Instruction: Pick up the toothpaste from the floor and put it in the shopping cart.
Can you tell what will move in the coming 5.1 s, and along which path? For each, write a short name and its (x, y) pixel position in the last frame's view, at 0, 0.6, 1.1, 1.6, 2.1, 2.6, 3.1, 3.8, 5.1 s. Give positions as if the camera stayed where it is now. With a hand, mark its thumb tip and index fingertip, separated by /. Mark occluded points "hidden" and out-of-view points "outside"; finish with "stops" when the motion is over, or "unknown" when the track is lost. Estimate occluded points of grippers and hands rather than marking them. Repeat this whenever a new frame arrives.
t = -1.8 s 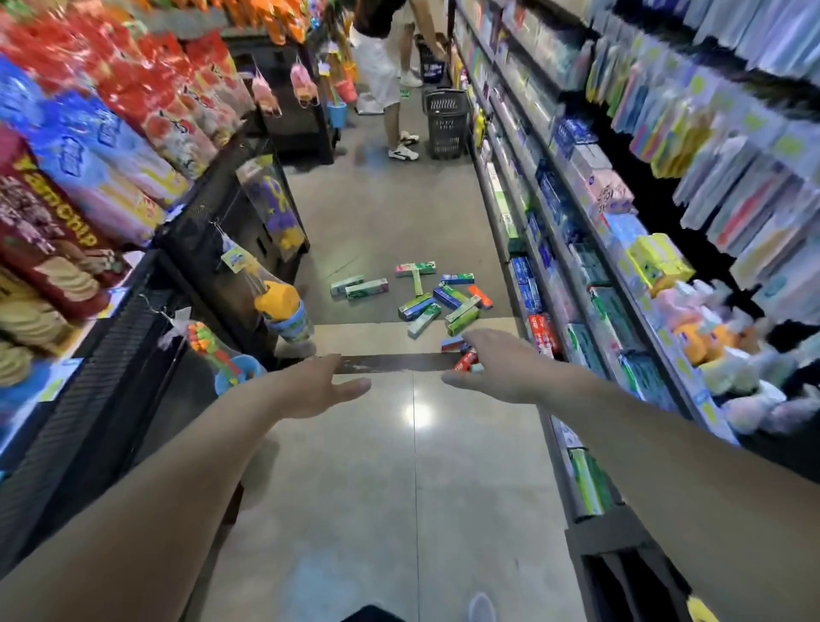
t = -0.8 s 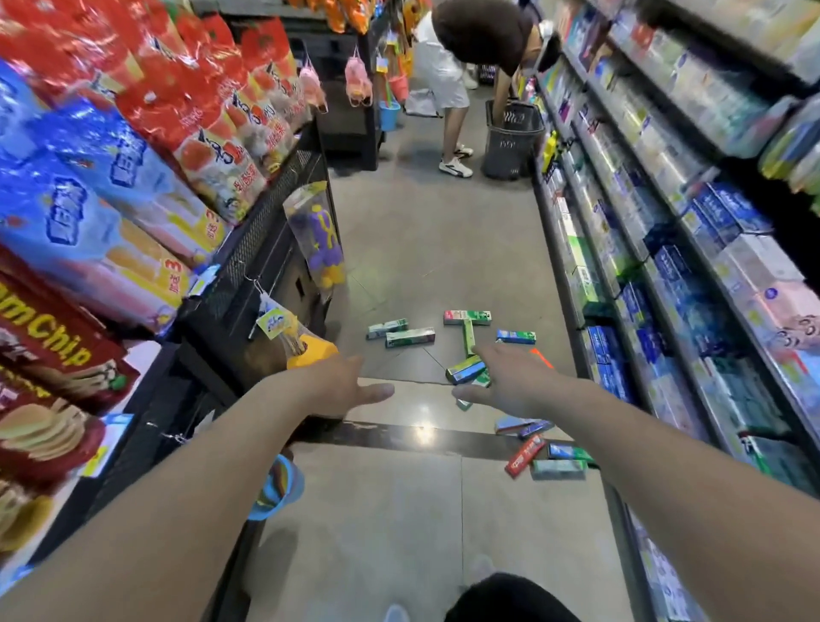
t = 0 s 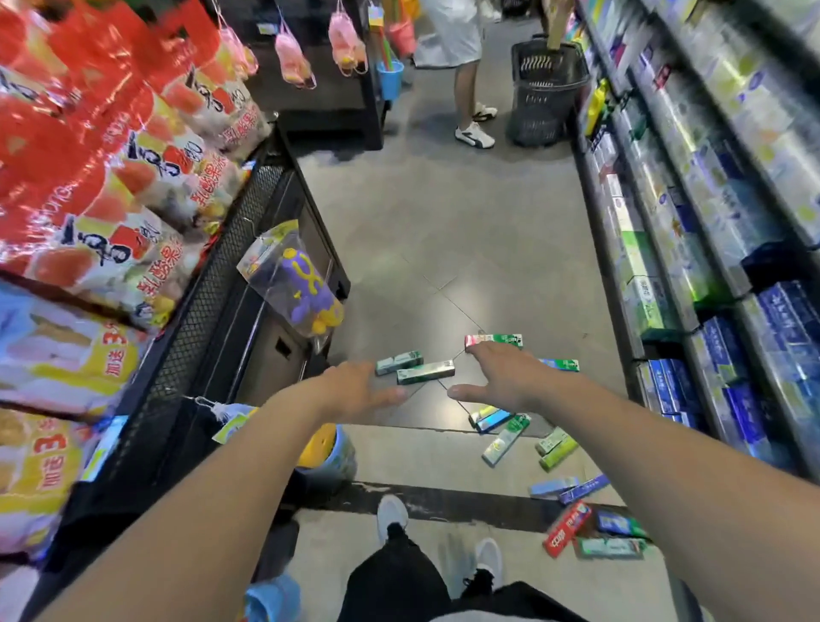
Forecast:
white and teal toothpaste box: (398, 363) (398, 363) (398, 363) (398, 363) (404, 360) (404, 334) (399, 272) (448, 188) hidden
green and pink Darlie toothpaste box: (425, 372) (425, 372) (425, 372) (425, 372) (438, 382) (441, 358) (452, 285) (525, 233) hidden
left hand: (419, 394)/(386, 380) (383, 303)/(369, 296) (395, 350)/(386, 341) (393, 352)/(385, 342) (403, 375)/(400, 358) (407, 334)/(406, 332) (406, 271)/(403, 267) (457, 189)/(453, 181) unknown
right hand: (447, 389)/(468, 343) (412, 304)/(441, 299) (418, 349)/(424, 362) (418, 357)/(421, 371) (432, 378)/(436, 379) (435, 359)/(439, 358) (447, 284)/(451, 280) (516, 224)/(528, 221) unknown

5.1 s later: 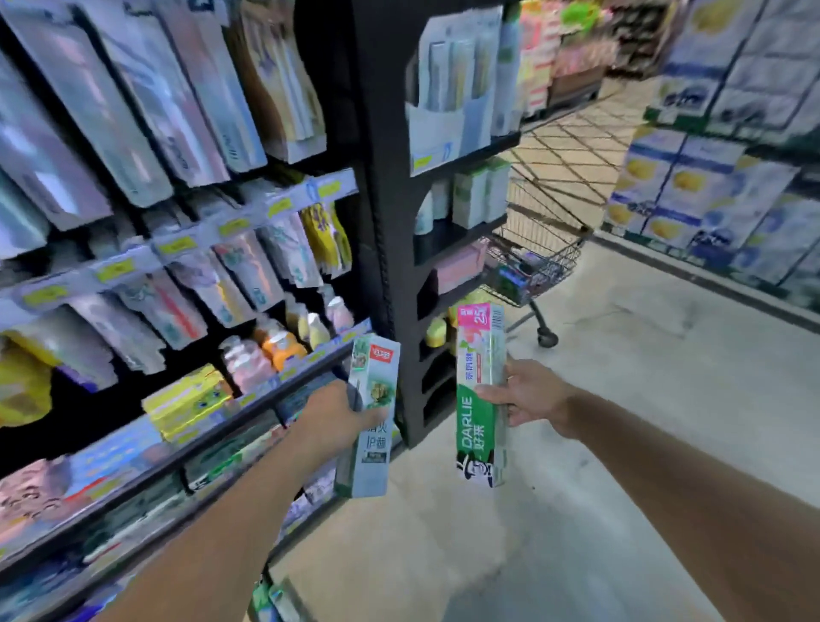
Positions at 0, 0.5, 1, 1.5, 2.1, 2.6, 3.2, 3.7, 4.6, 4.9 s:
white and teal toothpaste box: (369, 415) (450, 303) (554, 260) (626, 221) (590, 184) (531, 193) (524, 252) (525, 254) (533, 252) (533, 252)
green and pink Darlie toothpaste box: (480, 394) (537, 303) (635, 275) (705, 229) (635, 181) (558, 186) (538, 249) (531, 254) (540, 250) (540, 250)
left hand: (387, 410)/(356, 411) (464, 308)/(438, 300) (563, 272)/(559, 261) (629, 230)/(626, 226) (592, 190)/(587, 189) (530, 198)/(523, 198) (528, 254)/(519, 259) (529, 257)/(525, 259) (542, 159)/(511, 186) (567, 159)/(530, 196)
right hand: (473, 391)/(477, 384) (531, 307)/(539, 304) (627, 273)/(636, 280) (696, 229)/(705, 234) (626, 184)/(634, 184) (551, 188)/(557, 194) (536, 253)/(541, 252) (528, 255)/(534, 259) (541, 164)/(524, 167) (559, 168)/(536, 172)

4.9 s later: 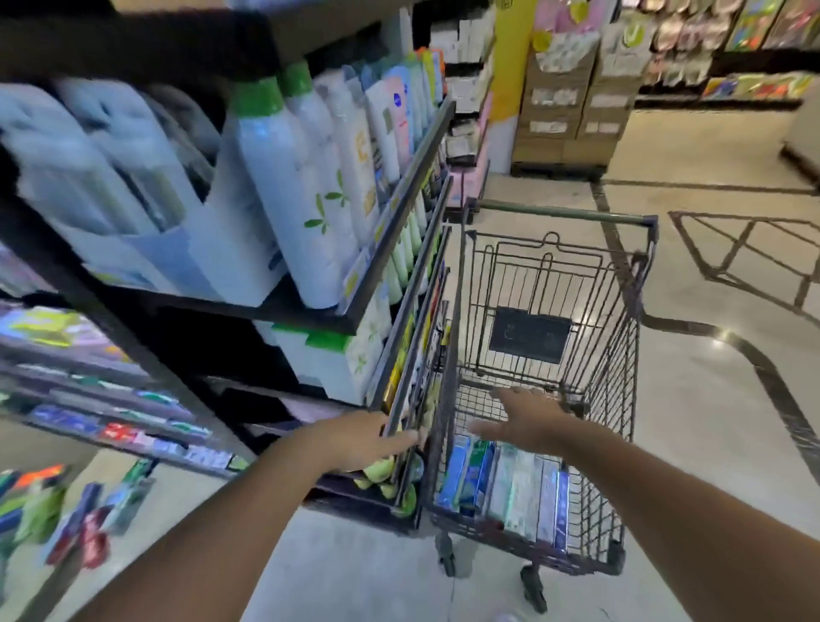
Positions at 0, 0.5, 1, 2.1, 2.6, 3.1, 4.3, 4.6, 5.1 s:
left hand: (431, 430)/(387, 420) outside outside outside outside outside outside outside outside
right hand: (463, 427)/(492, 389) outside/(147, 572) outside outside outside outside outside outside outside

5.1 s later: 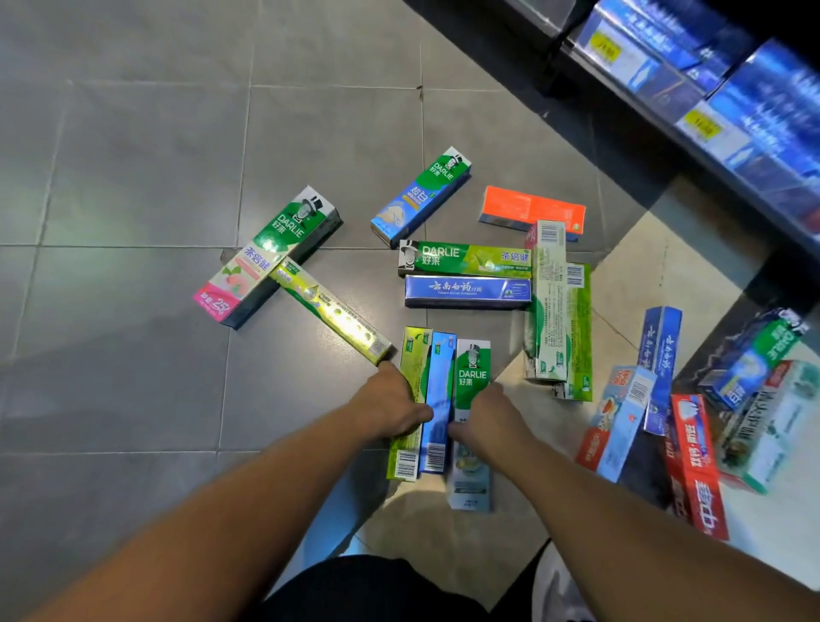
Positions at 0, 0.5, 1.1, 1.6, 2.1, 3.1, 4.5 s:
lime green Darlie toothpaste box: (410, 403) (401, 399) (335, 238) hidden hidden hidden hidden
white and green Darlie toothpaste box: (470, 425) (490, 358) (802, 214) hidden hidden hidden hidden
left hand: (429, 411)/(392, 376) (428, 407)/(400, 382) (395, 261)/(376, 225) unknown
right hand: (444, 429)/(476, 399) (474, 367)/(493, 337) (815, 246)/outside unknown

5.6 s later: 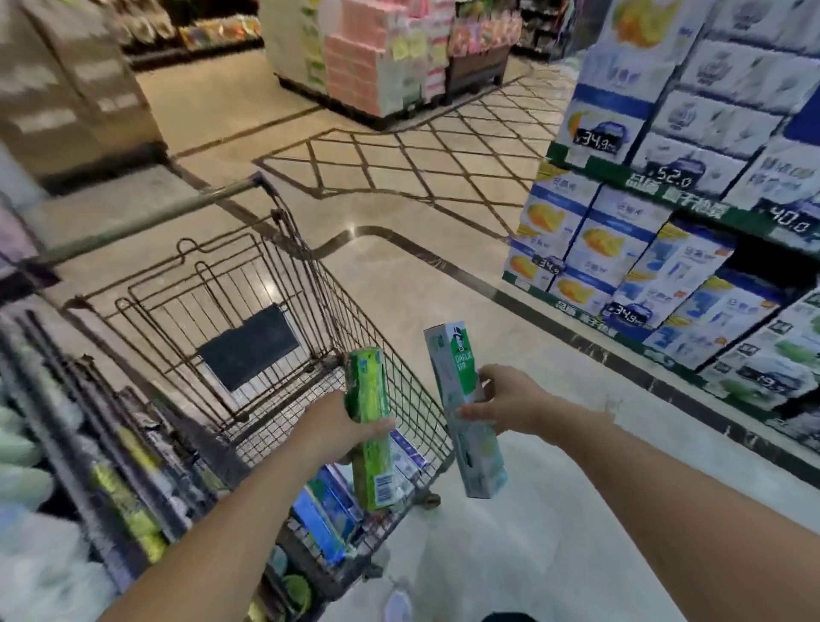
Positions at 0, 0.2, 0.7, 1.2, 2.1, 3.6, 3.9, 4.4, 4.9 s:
lime green Darlie toothpaste box: (370, 428) (337, 417) (334, 464) (325, 492) (318, 496) (328, 522) (328, 522) hidden hidden
white and green Darlie toothpaste box: (465, 409) (414, 381) (387, 424) (382, 453) (378, 448) (397, 508) (397, 508) hidden hidden
left hand: (397, 427)/(373, 416) (360, 416)/(337, 411) (350, 449)/(308, 466) (338, 473)/(293, 502) (326, 491)/(288, 504) outside unknown
right hand: (457, 411)/(469, 392) (408, 389)/(419, 371) (383, 428)/(389, 414) (373, 456)/(385, 442) (377, 434)/(385, 430) outside/(344, 497) outside unknown

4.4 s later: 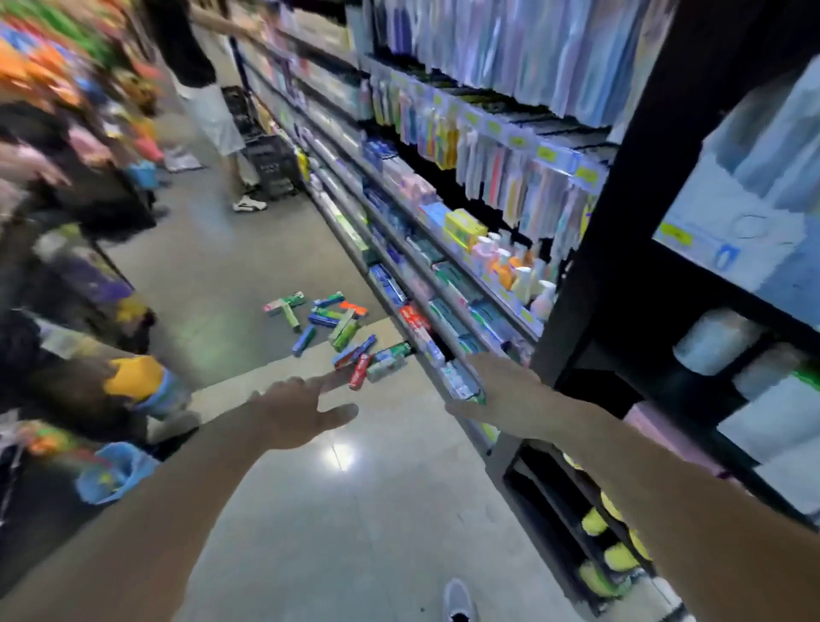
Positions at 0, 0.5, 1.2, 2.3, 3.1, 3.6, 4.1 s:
left hand: (363, 401)/(352, 373) (297, 344)/(259, 345) (186, 272)/(165, 282) (165, 197)/(149, 204) (218, 187)/(216, 195) (254, 248)/(252, 247) (267, 295)/(267, 289)
right hand: (443, 404)/(468, 357) (373, 322)/(386, 307) (237, 264)/(258, 254) (212, 200)/(232, 200) (240, 194)/(262, 198) (268, 252)/(284, 257) (279, 307)/(292, 306)

